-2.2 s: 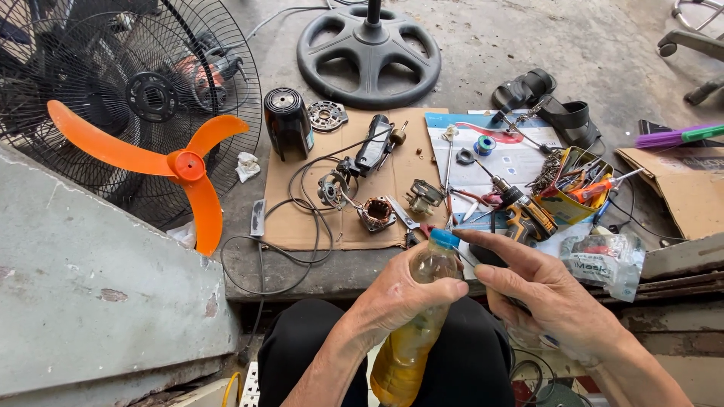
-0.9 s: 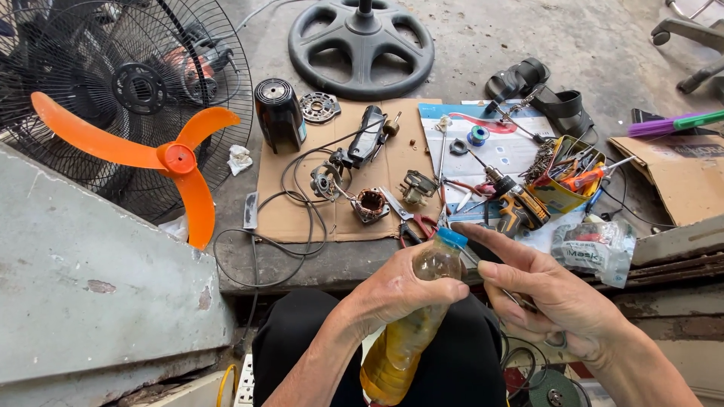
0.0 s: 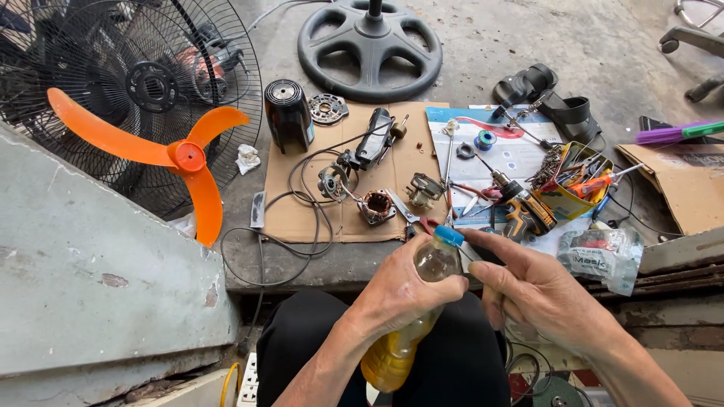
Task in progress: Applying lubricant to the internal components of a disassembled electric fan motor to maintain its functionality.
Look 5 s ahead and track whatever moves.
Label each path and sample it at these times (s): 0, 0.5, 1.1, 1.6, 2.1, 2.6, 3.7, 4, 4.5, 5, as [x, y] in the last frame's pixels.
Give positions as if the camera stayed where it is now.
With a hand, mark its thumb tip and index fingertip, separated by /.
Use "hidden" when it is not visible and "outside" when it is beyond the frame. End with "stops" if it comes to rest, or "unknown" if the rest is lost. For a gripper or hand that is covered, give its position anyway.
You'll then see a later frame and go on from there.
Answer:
small metal scissors: [473, 258] [466, 251] [462, 244] [446, 238] [458, 226] [455, 251] hidden hidden [476, 275] [491, 287]
left hand: [460, 286]/[455, 264] [457, 288]/[446, 257] [445, 279]/[450, 269] [447, 283]/[445, 260] [449, 281]/[452, 264] [440, 277]/[441, 261] [444, 293]/[440, 273] [441, 286]/[443, 269] [445, 294]/[446, 273] [447, 306]/[440, 281]
right hand: [481, 267]/[459, 235] [479, 272]/[465, 252] [472, 260]/[462, 246] [453, 257]/[442, 250] [466, 247]/[453, 228] [454, 244]/[433, 219] [465, 246]/[446, 234] [457, 257]/[434, 232] [459, 257]/[437, 239] [461, 263]/[444, 250]

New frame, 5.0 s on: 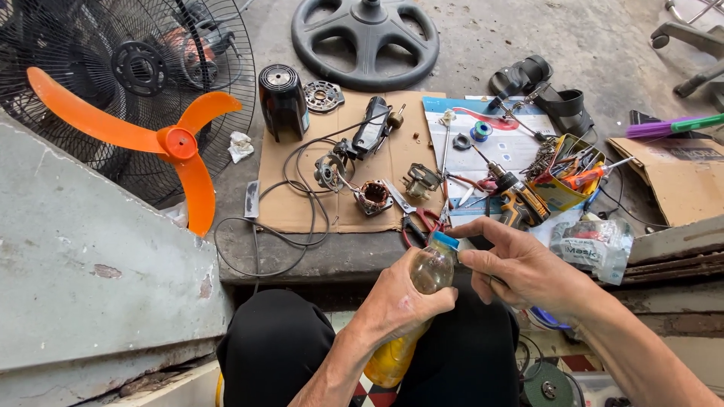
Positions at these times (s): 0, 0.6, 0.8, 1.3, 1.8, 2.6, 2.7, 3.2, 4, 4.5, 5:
plastic bottle of yellow oil with blue cap: [414, 310] [412, 311] [412, 306] [409, 298] [410, 308] [405, 305] [405, 305] [407, 303] [409, 307] [407, 297] [404, 307]
small metal scissors: [493, 279] [489, 278] [487, 278] [486, 277] [481, 285] [470, 270] [470, 270] [480, 276] [496, 286] [494, 288] [492, 291]
left hand: [450, 298]/[442, 273] [449, 299]/[439, 277] [455, 291]/[430, 267] [455, 286]/[422, 263] [461, 302]/[435, 280] [449, 277]/[426, 259] [449, 279]/[425, 260] [441, 287]/[419, 255] [441, 302]/[433, 269] [432, 294]/[419, 254] [435, 301]/[420, 269]
right hand: [464, 255]/[446, 242] [459, 254]/[447, 241] [462, 249]/[440, 229] [461, 249]/[435, 228] [450, 257]/[427, 238] [453, 248]/[432, 219] [451, 248]/[430, 224] [451, 250]/[430, 230] [463, 250]/[444, 241] [462, 255]/[450, 239] [461, 258]/[441, 240]

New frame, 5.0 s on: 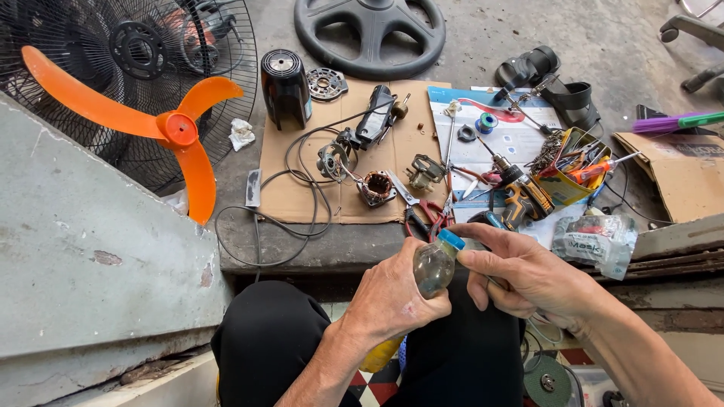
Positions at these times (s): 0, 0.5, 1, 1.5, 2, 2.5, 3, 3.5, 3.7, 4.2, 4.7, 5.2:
plastic bottle of yellow oil with blue cap: [412, 300] [412, 296] [423, 298] [414, 293] [409, 306] [400, 307] [393, 297] [398, 316] [399, 307] [396, 303] [398, 304] [393, 302]
small metal scissors: [501, 285] [503, 283] [508, 274] [512, 277] [509, 287] [502, 286] [492, 281] [496, 288] [484, 285] [485, 286] [485, 283] [491, 290]
left hand: [443, 294]/[428, 262] [438, 289]/[425, 254] [443, 314]/[446, 279] [429, 314]/[439, 271] [423, 325]/[435, 295] [415, 326]/[424, 296] [406, 317]/[407, 282] [410, 335]/[424, 304] [415, 324]/[426, 287] [414, 316]/[423, 282] [415, 318]/[425, 278] [407, 324]/[408, 284]
right hand: [471, 251]/[449, 233] [471, 250]/[449, 234] [480, 240]/[451, 221] [478, 245]/[449, 232] [478, 251]/[445, 237] [470, 254]/[439, 241] [457, 251]/[427, 237] [456, 257]/[425, 243] [452, 252]/[416, 230] [454, 252]/[422, 229] [455, 251]/[422, 233] [458, 259]/[432, 245]

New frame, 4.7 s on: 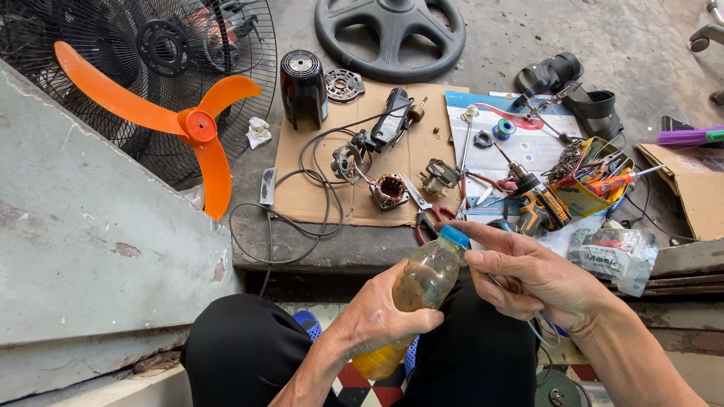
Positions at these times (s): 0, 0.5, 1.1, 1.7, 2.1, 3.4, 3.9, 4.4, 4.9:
plastic bottle of yellow oil with blue cap: [414, 302] [408, 299] [399, 293] [373, 273] [371, 276] [387, 295] [388, 295] [387, 292] [385, 288]
small metal scissors: [505, 286] [510, 293] [464, 251] [441, 233] [431, 228] [479, 280] [484, 279] [492, 282] [493, 283]
left hand: [432, 317]/[441, 277] [423, 323]/[423, 283] [420, 305]/[419, 279] [395, 287]/[389, 250] [393, 290]/[390, 255] [410, 308]/[415, 278] [409, 308]/[416, 275] [402, 312]/[407, 273] [400, 310]/[401, 270]
right hand: [475, 252]/[441, 232] [477, 260]/[450, 245] [458, 228]/[439, 220] [446, 225]/[432, 206] [439, 235]/[427, 198] [456, 240]/[423, 219] [455, 240]/[424, 217] [460, 246]/[427, 232] [458, 251]/[427, 221]

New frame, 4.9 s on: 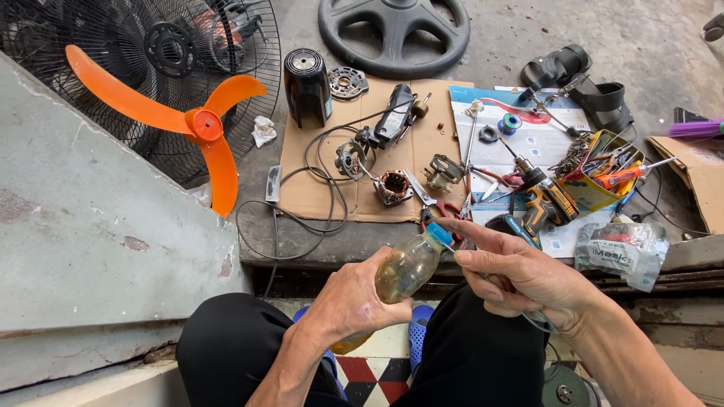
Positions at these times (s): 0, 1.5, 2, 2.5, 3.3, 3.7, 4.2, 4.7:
plastic bottle of yellow oil with blue cap: [390, 287] [398, 291] [399, 292] [402, 294] [404, 290] [403, 288] [402, 303] [412, 307]
left hand: [405, 309]/[406, 270] [421, 302]/[416, 269] [426, 302]/[419, 274] [428, 302]/[425, 272] [427, 298]/[410, 266] [422, 295]/[421, 261] [422, 325]/[435, 283] [431, 322]/[438, 285]

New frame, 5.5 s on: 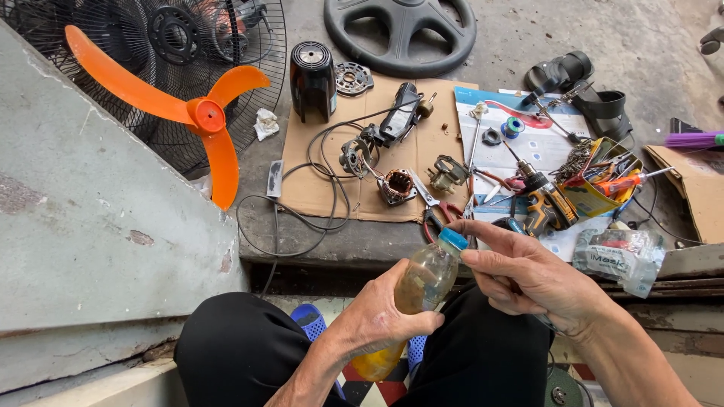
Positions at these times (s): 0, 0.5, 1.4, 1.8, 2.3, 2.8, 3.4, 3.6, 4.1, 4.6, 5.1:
plastic bottle of yellow oil with blue cap: [412, 304] [410, 304] [416, 297] [408, 279] [400, 277] [405, 279] [394, 289] [383, 277] [389, 277] [417, 258] [421, 244]
small metal scissors: [507, 285] [515, 285] [505, 285] [502, 284] [498, 284] [498, 283] [500, 265] [483, 202] [479, 204] hidden hidden
left hand: [434, 319]/[432, 284] [434, 314]/[440, 286] [447, 313]/[425, 267] [433, 287]/[406, 242] [419, 279]/[397, 237] [421, 284]/[404, 241] [419, 294]/[402, 262] [409, 284]/[388, 261] [420, 272]/[396, 250] [436, 246]/[433, 223] [445, 234]/[446, 210]
right hand: [470, 248]/[444, 229] [477, 252]/[442, 221] [471, 251]/[446, 225] [468, 248]/[448, 225] [465, 246]/[440, 224] [464, 243]/[438, 227] [474, 228]/[449, 207] [484, 196]/[473, 195] [486, 190]/[484, 192] [500, 254]/[505, 234] [514, 218]/[519, 216]

